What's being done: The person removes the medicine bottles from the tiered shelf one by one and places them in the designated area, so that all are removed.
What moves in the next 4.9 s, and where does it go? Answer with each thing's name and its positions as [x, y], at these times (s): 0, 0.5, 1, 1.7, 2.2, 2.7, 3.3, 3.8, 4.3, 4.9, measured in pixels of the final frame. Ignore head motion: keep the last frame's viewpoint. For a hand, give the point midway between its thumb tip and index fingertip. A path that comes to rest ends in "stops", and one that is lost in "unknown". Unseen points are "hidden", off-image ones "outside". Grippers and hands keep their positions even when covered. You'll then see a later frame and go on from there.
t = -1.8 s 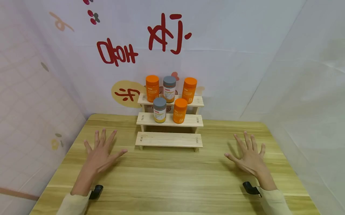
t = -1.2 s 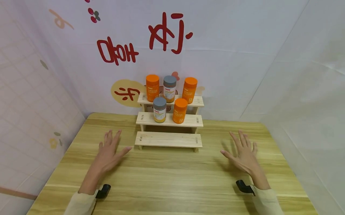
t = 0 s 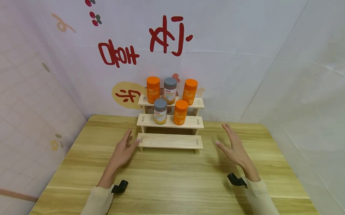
orange medicine bottle: [190, 92] [190, 92] [190, 92] [190, 92] [190, 92] [190, 92] [190, 92] [190, 92] [193, 93] [201, 95]
right hand: [220, 134] [218, 127] [215, 119] [211, 106] [205, 99] [198, 93] [189, 90] [188, 90] [191, 91] [200, 93]

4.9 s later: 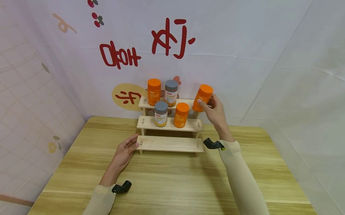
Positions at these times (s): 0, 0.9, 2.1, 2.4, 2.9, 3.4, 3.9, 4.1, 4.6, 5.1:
orange medicine bottle: [203, 98] [216, 105] [217, 121] [217, 124] [216, 127] stops
right hand: [201, 96] [215, 103] [217, 119] [217, 123] [216, 126] [216, 127] [219, 124] [222, 122] [222, 116] [216, 111]

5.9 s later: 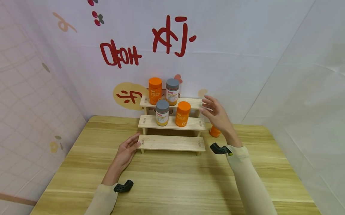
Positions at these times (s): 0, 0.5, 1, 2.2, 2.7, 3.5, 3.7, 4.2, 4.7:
white medicine bottle with gray cap: [172, 92] [172, 92] [172, 92] [173, 93] [173, 92] [181, 90] [186, 91] [196, 94] [204, 97]
right hand: [203, 103] [194, 98] [187, 94] [170, 89] [170, 90] [179, 87] [183, 88] [193, 92] [202, 94]

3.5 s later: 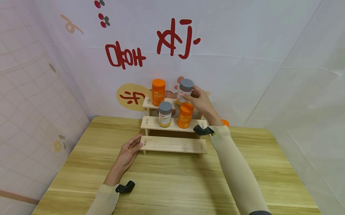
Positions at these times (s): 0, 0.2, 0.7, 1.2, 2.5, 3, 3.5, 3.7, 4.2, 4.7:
white medicine bottle with gray cap: [184, 92] [189, 93] [199, 96] [206, 100] [231, 111] [238, 117] [240, 123] [239, 126] [236, 130] [233, 132]
right hand: [182, 89] [186, 90] [196, 94] [205, 96] [233, 107] [240, 113] [243, 120] [242, 122] [238, 127] [235, 128]

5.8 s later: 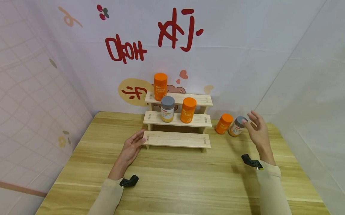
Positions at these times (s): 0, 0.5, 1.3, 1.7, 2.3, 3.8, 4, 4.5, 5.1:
right hand: [250, 115] [242, 111] [222, 107] [213, 102] [198, 92] [168, 80] [164, 80] [157, 85] [159, 85]

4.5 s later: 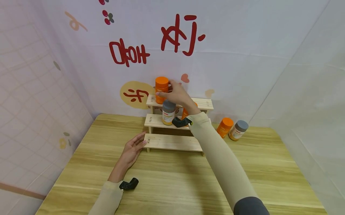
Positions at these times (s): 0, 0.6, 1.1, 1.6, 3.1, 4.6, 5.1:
orange medicine bottle: [162, 90] [162, 90] [163, 85] [166, 82] [195, 102] [226, 124] [228, 130]
right hand: [160, 87] [161, 87] [161, 82] [163, 79] [194, 100] [225, 122] [227, 129]

